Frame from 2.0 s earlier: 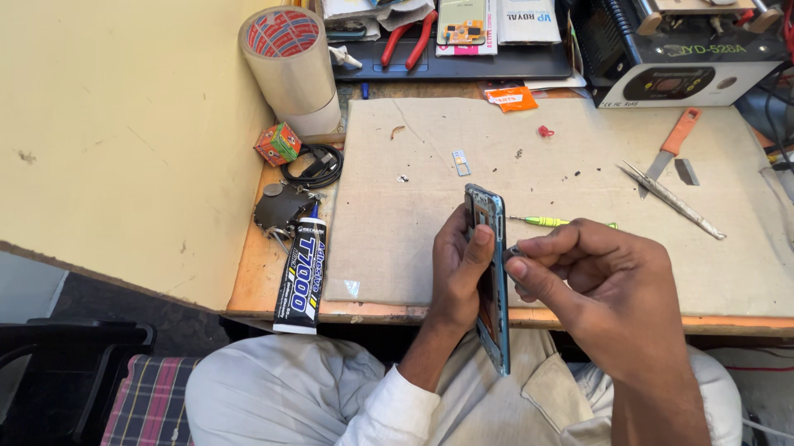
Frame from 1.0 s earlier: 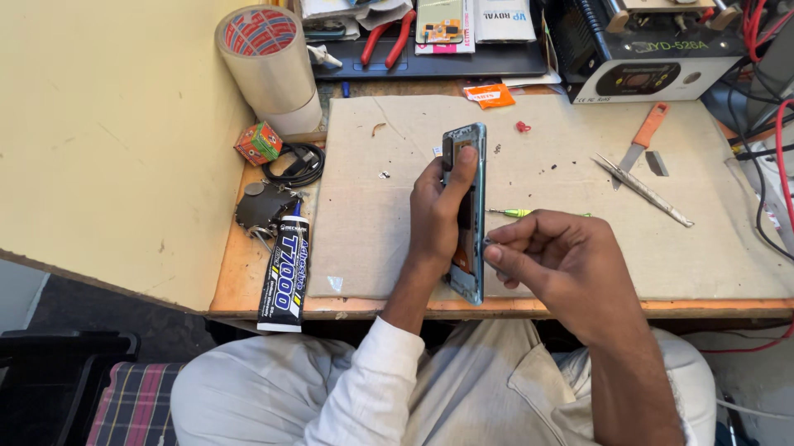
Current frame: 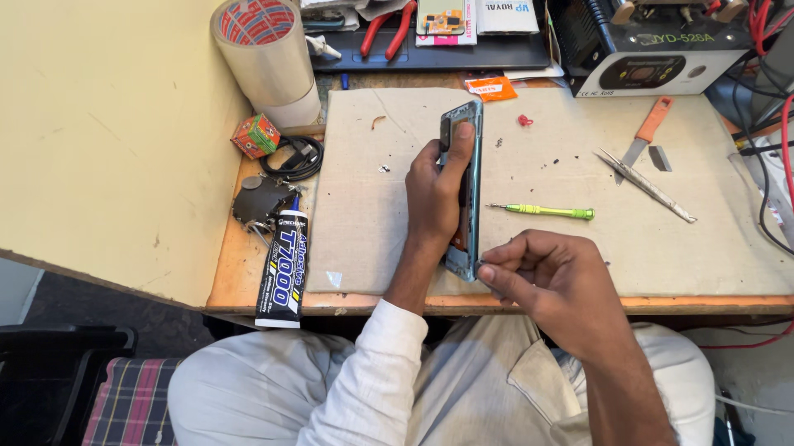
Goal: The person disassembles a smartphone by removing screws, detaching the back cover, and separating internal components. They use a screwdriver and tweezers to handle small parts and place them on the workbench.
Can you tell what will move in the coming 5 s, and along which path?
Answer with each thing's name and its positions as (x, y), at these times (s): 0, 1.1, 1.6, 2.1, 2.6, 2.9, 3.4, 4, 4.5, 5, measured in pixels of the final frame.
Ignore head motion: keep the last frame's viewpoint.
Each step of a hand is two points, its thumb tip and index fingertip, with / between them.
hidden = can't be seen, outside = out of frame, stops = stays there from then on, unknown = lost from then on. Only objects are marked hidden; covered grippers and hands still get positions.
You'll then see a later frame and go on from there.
blue smartphone: (466, 190) (463, 181) (417, 171) (408, 169) (420, 173) (405, 165) (407, 173) (411, 177) (446, 171) (417, 189)
small metal razor blade: (480, 264) hidden (466, 233) (448, 240) (451, 246) (450, 245) (449, 243) (514, 227) (533, 142) (511, 195)
black camera lens cover: (444, 134) (428, 130) hidden hidden hidden hidden hidden hidden hidden hidden
left hand: (463, 130)/(472, 164) (457, 128)/(450, 160) (379, 107)/(414, 150) (362, 116)/(407, 157) (383, 117)/(419, 159) (362, 118)/(416, 154) (357, 121)/(410, 155) (348, 135)/(418, 156) (369, 146)/(427, 139) (407, 169)/(393, 146)
right hand: (488, 273)/(488, 266) (484, 270)/(490, 261) (463, 248)/(473, 223) (446, 247)/(456, 239) (453, 249)/(458, 237) (442, 251)/(445, 250) (455, 252)/(454, 239) (504, 223)/(516, 224) (523, 140)/(525, 140) (505, 198)/(504, 188)

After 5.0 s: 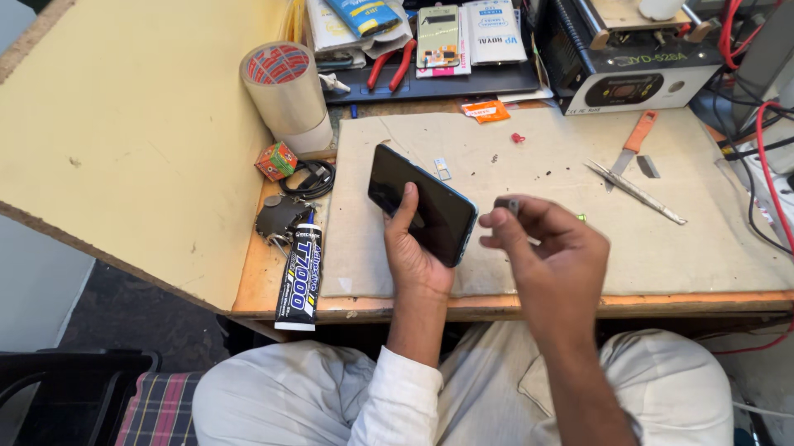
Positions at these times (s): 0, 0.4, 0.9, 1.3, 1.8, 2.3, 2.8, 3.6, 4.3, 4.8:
blue smartphone: (423, 206) (430, 212) (437, 220) (433, 225) (446, 230) (453, 231) (487, 234) (525, 185) (463, 217) (425, 222)
small metal razor blade: (506, 206) (494, 202) (490, 221) (487, 228) (492, 215) (502, 201) hidden hidden (506, 218) (478, 268)
left hand: (412, 187)/(400, 168) (436, 210)/(399, 176) (457, 224)/(420, 189) (465, 230)/(421, 194) (470, 236)/(441, 203) (495, 251)/(476, 222) (494, 255)/(478, 231) (525, 222)/(505, 194) (414, 193)/(448, 171) (375, 194)/(418, 192)
right hand: (500, 209)/(500, 200) (490, 213)/(493, 187) (491, 232)/(497, 218) (492, 237)/(500, 230) (499, 225)/(499, 204) (503, 210)/(510, 185) (529, 230)/(524, 207) (618, 158)/(623, 149) (511, 220)/(507, 220) (496, 277)/(485, 257)

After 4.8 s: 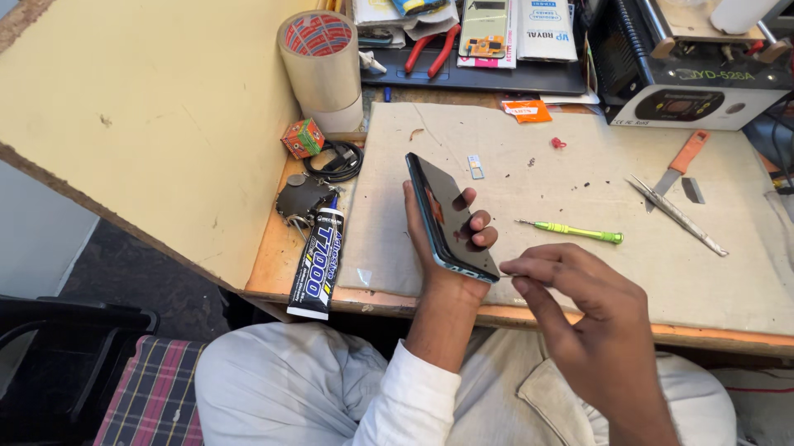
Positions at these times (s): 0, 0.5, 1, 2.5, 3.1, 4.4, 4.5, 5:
blue smartphone: (449, 219) (460, 214) (461, 213) (457, 208) (475, 233) (465, 270) (467, 272) (494, 274)
small metal razor blade: (505, 275) (506, 273) (506, 277) hidden hidden (518, 280) (524, 288) (539, 259)
left hand: (401, 184)/(446, 187) (415, 173)/(465, 187) (423, 176)/(469, 193) (427, 170)/(469, 190) (444, 216)/(483, 216) (484, 293)/(472, 263) (486, 293)/(475, 265) (511, 294)/(502, 266)
right hand: (523, 287)/(514, 265) (517, 289)/(511, 267) (519, 293)/(513, 271) (500, 277)/(503, 260) (544, 251)/(547, 247) (531, 287)/(521, 270) (537, 296)/(524, 280) (571, 306)/(564, 285)

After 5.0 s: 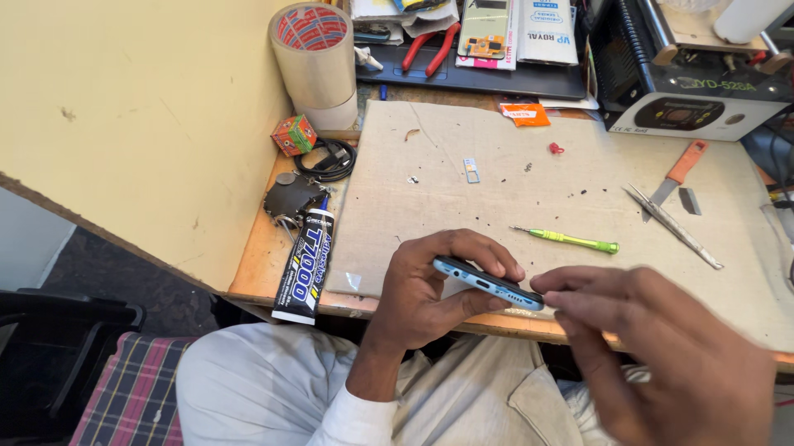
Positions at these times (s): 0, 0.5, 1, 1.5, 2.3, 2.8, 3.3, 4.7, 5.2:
blue smartphone: (488, 282) (509, 247) (506, 230) (522, 235) (509, 228) (534, 229) (507, 239) (487, 226) (490, 219)
small metal razor blade: (534, 269) (550, 240) (565, 212) (580, 227) (529, 267) (540, 267) (523, 266) (509, 285) (502, 288)
left hand: (504, 303)/(496, 275) (523, 264)/(513, 222) (519, 218)/(499, 181) (538, 232)/(529, 168) (587, 229)/(531, 196) (619, 240)/(554, 195) (549, 187)/(525, 167) (513, 159)/(492, 150) (524, 157)/(497, 146)
right hand: (565, 318)/(559, 296) (569, 257)/(558, 241) (567, 229)/(574, 215) (581, 250)/(586, 234) (538, 279)/(535, 265) (537, 277)/(541, 267) (526, 275)/(525, 266) (516, 300)/(515, 297) (514, 305)/(520, 297)

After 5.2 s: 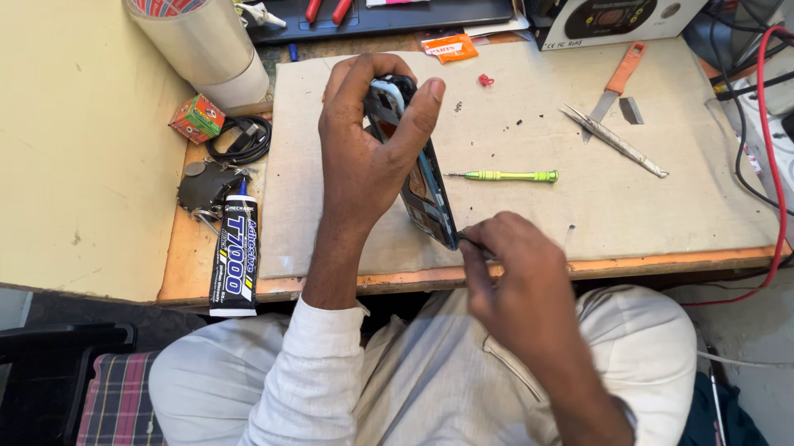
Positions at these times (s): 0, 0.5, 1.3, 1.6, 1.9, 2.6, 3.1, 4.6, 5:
blue smartphone: (418, 167) (413, 173) (440, 154) (450, 148) (456, 144) (413, 147) (401, 149) (349, 181) (351, 181)
small metal razor blade: (453, 237) (448, 241) (474, 210) (482, 208) (490, 200) (476, 186) (483, 176) (571, 188) (571, 188)
green screwdriver: (506, 176) (506, 176) (506, 176) (506, 176) (506, 176) (506, 176) hidden (468, 211) (460, 210)
left hand: (438, 92)/(411, 86) (424, 89)/(410, 87) (435, 50)/(421, 56) (453, 47)/(419, 48) (465, 43)/(419, 44) (390, 55)/(356, 74) (381, 67)/(347, 85) (297, 126)/(303, 113) (269, 130)/(304, 114)
right hand: (465, 252)/(469, 243) (459, 252)/(461, 248) (476, 227)/(476, 227) (488, 224)/(493, 219) (494, 212)/(497, 202) (481, 196)/(481, 190) (489, 186)/(483, 179) (498, 220)/(496, 210) (493, 218)/(489, 212)

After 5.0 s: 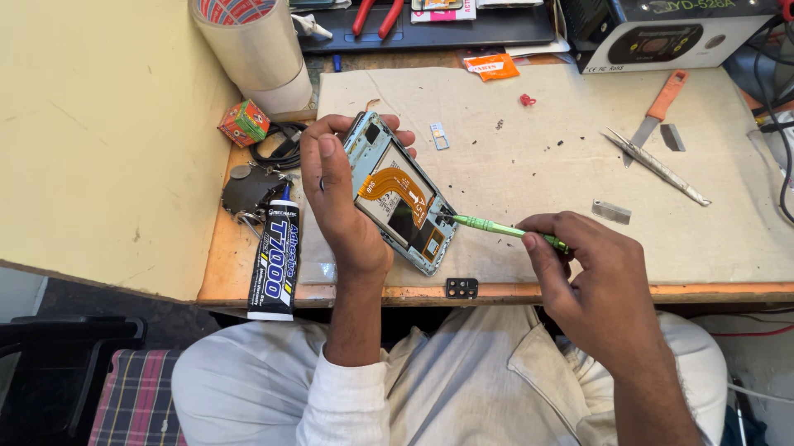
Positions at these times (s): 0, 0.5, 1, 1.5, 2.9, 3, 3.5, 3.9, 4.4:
green screwdriver: (502, 228) (508, 227) (501, 226) (511, 227) (509, 232) (515, 227) (515, 227) (512, 227) (529, 214)
left hand: (321, 139)/(353, 125) (319, 157)/(370, 133) (292, 152)/(353, 124) (318, 153)/(371, 124) (356, 215)/(414, 156) (353, 215)/(416, 157) (353, 216)/(412, 156) (354, 219)/(411, 158) (346, 215)/(403, 155)
right hand: (530, 237)/(525, 230) (520, 214)/(523, 267) (511, 228)/(516, 253) (509, 230)/(520, 236) (513, 234)/(520, 246) (508, 230)/(520, 229) (512, 230)/(513, 231) (511, 229)/(512, 232) (511, 231)/(518, 215)

